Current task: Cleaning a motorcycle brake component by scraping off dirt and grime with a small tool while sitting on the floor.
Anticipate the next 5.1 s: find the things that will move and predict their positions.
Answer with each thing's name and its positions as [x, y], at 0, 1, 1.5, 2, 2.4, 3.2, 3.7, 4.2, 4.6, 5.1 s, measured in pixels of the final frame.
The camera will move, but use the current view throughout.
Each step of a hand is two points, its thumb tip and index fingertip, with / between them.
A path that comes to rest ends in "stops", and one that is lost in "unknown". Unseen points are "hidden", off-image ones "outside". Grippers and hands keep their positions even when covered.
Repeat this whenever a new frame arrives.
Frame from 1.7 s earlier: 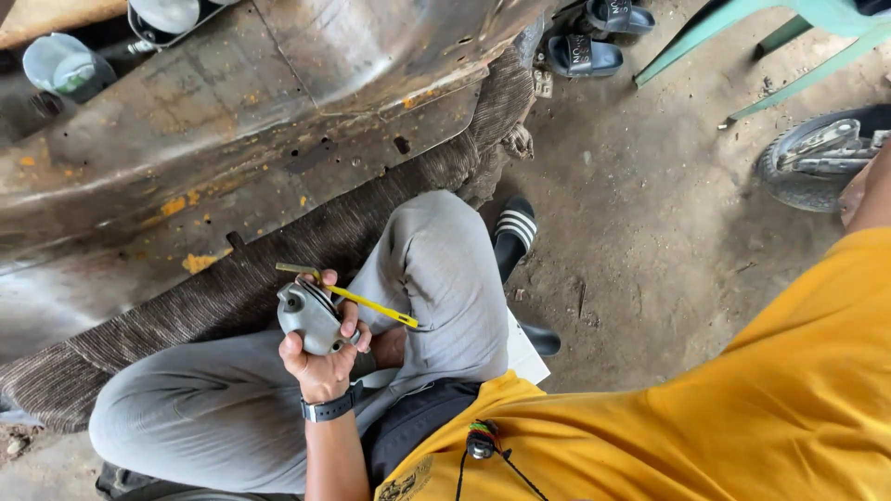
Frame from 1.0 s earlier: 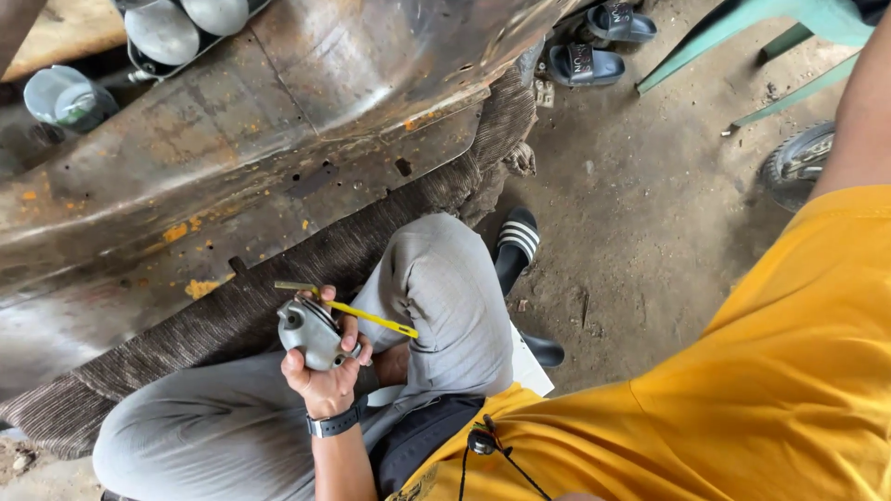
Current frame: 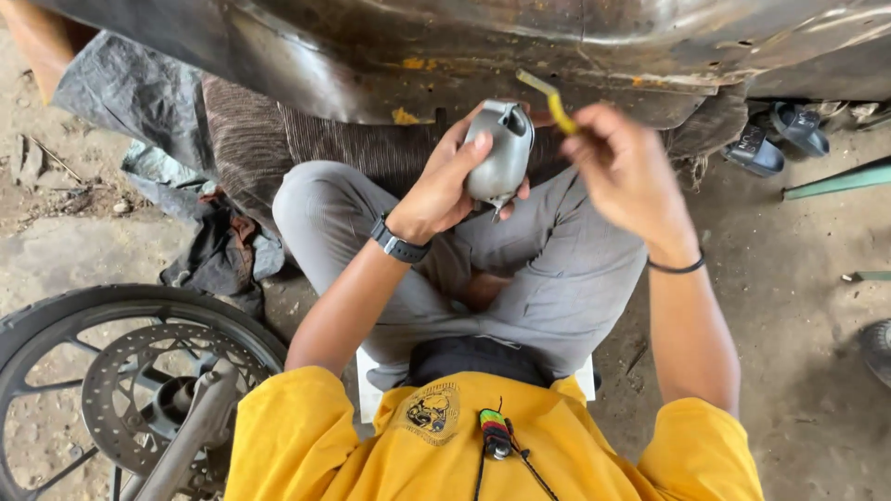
gray rounded metal housing: [498, 152] [493, 203] [491, 218] [492, 238] [494, 249] [479, 272] [481, 270] [489, 270] [496, 279] [495, 276]
yellow-handled small brush: [561, 116] [594, 158] [581, 181] [563, 227] [565, 235] [569, 236] [525, 261] [513, 300] [526, 294] [509, 315]
dark gray sandpaper scrap: [599, 147] [610, 173] [598, 194] [580, 243] [576, 255] [566, 261] hidden hidden hidden hidden
left hand: [485, 133]/[508, 101] [477, 154]/[525, 171] [473, 173]/[520, 214] [481, 196]/[520, 202] [480, 210]/[517, 212] [458, 233]/[500, 233] [453, 225]/[509, 249] [464, 218]/[515, 268] [475, 228]/[523, 272] [476, 223]/[524, 262]
right hand: [565, 140]/[566, 131] [557, 148]/[600, 154] [540, 175]/[605, 177] [527, 227]/[575, 207] [520, 235]/[566, 229] [513, 244]/[537, 242] [537, 265]/[539, 267] [526, 301]/[530, 309] [549, 306]/[547, 312] [527, 320]/[531, 323]

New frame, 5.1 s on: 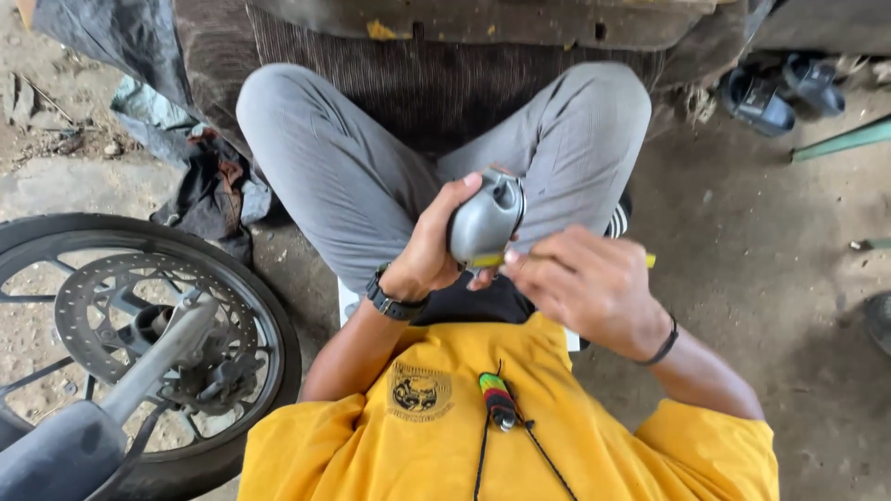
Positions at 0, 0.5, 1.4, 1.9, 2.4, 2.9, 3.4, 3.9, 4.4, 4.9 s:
gray rounded metal housing: [486, 221] [487, 224] [483, 231] [476, 224] [474, 145] [463, 109] [473, 168] [484, 218] [464, 217] [465, 223]
yellow-handled small brush: [498, 259] [496, 256] [506, 244] [514, 219] [488, 162] [470, 127] [505, 174] [524, 217] [493, 223] [488, 241]
dark gray sandpaper scrap: hidden hidden hidden hidden hidden hidden [549, 207] [567, 250] [542, 254] [540, 270]
left hand: [467, 161]/[517, 211] [473, 179]/[509, 172] [468, 189]/[509, 191] [459, 179]/[502, 181] [452, 93]/[504, 108] [443, 52]/[495, 100] [453, 112]/[506, 159] [462, 176]/[505, 224] [438, 149]/[494, 223] [434, 157]/[495, 227]
right hand: [516, 264]/[520, 268] [520, 265]/[522, 269] [535, 257]/[531, 266] [521, 224]/[526, 224] [506, 160]/[515, 183] [483, 121]/[495, 141] [517, 178]/[523, 191] [534, 225]/[540, 231] [505, 232]/[513, 240] [493, 245]/[508, 253]

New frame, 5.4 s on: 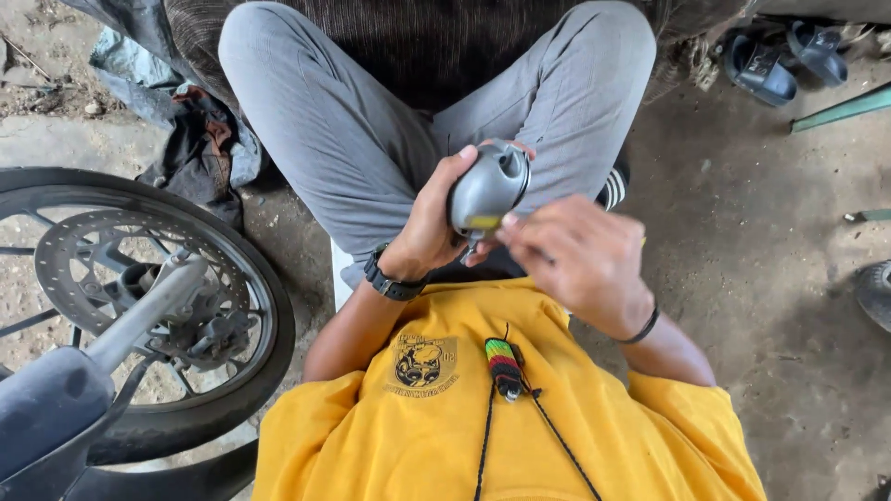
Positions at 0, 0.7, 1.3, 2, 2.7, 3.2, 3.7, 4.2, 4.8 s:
yellow-handled small brush: [491, 223] [495, 221] [514, 192] [531, 203] [504, 210] [509, 197] [519, 198] [548, 194] [551, 199]
left hand: [466, 142]/[511, 136] [465, 150]/[518, 134] [459, 155]/[512, 141] [463, 160]/[516, 153] [456, 143]/[501, 140] [460, 138]/[505, 138] [468, 142]/[501, 132] [470, 145]/[501, 137] [472, 150]/[507, 141]
right hand: [505, 224]/[518, 240] [505, 222]/[517, 234] [536, 200]/[543, 207] [543, 209]/[557, 226] [516, 219]/[524, 221] [517, 201]/[528, 205] [519, 201]/[537, 206] [520, 197]/[538, 199] [491, 226]/[516, 215]

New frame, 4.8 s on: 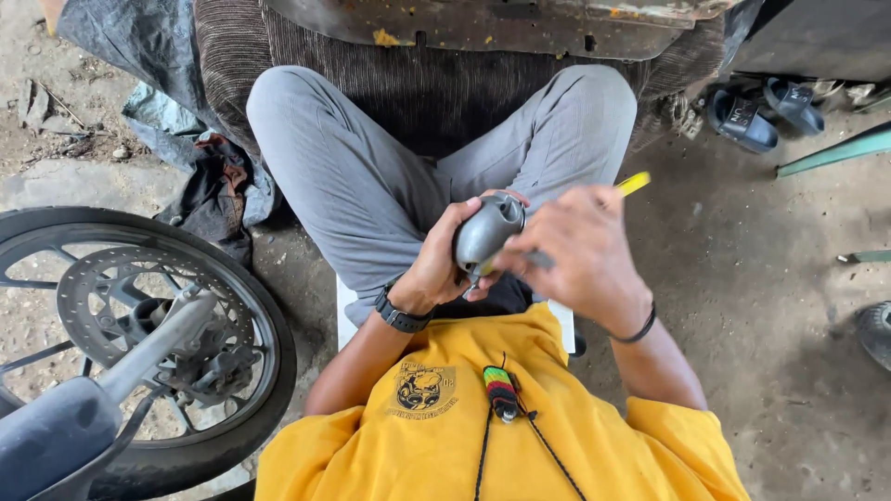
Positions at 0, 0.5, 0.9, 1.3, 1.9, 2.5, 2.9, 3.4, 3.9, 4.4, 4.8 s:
yellow-handled small brush: [546, 231] [536, 242] [567, 212] [533, 251] [555, 221] [550, 238] [553, 228] [545, 242] [545, 241] [542, 240] [567, 211]
left hand: [475, 187]/[507, 179] [472, 183]/[505, 174] [474, 198]/[521, 196] [472, 204]/[517, 201] [473, 204]/[519, 201] [481, 206]/[526, 204] [481, 204]/[526, 203] [483, 206]/[529, 207] [483, 199]/[529, 196] stops
right hand: [491, 256]/[514, 246] [486, 261]/[524, 236] [507, 229]/[553, 213] [485, 270]/[525, 248] [501, 240]/[547, 224] [499, 259]/[542, 238] [502, 247]/[546, 228] [497, 265]/[536, 239] [496, 256]/[536, 235] [490, 261]/[535, 235] [504, 235]/[558, 214]

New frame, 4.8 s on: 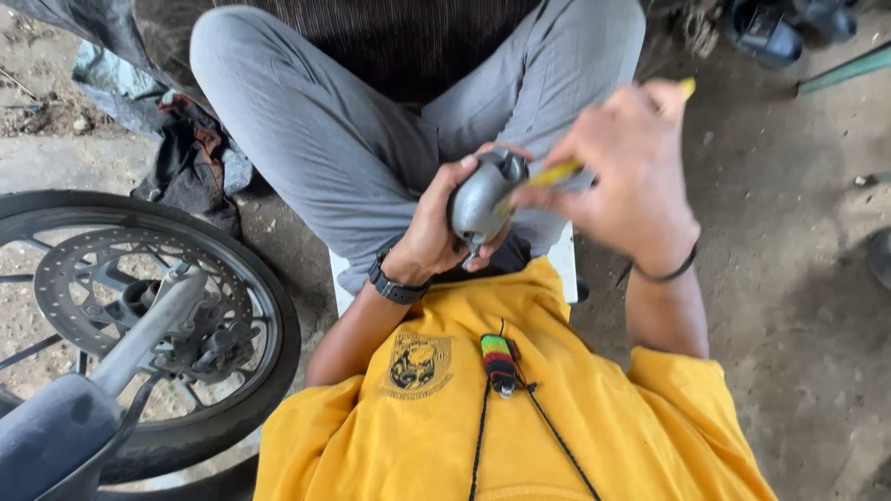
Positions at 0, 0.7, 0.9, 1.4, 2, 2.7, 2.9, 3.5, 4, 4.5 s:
yellow-handled small brush: [568, 168] [545, 195] [538, 207] [534, 205] [545, 194] [549, 193] [553, 188] [561, 178] [563, 180] [520, 204]
left hand: [469, 158]/[523, 153] [468, 163]/[520, 157] [470, 165]/[520, 159] [472, 161]/[517, 156] [468, 164]/[519, 159] [470, 164]/[518, 160] [470, 164]/[519, 158] [465, 160]/[514, 155] [461, 144]/[512, 155] [451, 143]/[492, 128]
right hand: [496, 200]/[557, 173] [487, 231]/[536, 198] [482, 236]/[531, 208] [478, 241]/[525, 208] [489, 228]/[537, 197] [495, 225]/[541, 194] [492, 231]/[540, 197] [492, 207]/[549, 183] [497, 210]/[540, 181] [507, 205]/[514, 192]

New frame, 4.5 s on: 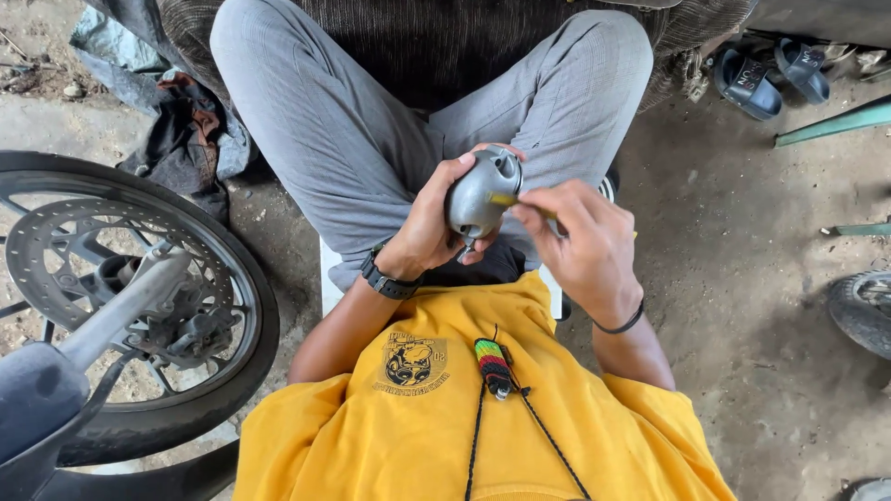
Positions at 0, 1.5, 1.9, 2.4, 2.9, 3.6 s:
yellow-handled small brush: [525, 207] [508, 194] [496, 206] [508, 197] [508, 199] [503, 205]
right hand: [513, 207]/[520, 196] [510, 200]/[519, 198] [498, 208]/[505, 208] [513, 203]/[524, 202] [514, 207]/[524, 207] [507, 214]/[517, 213]

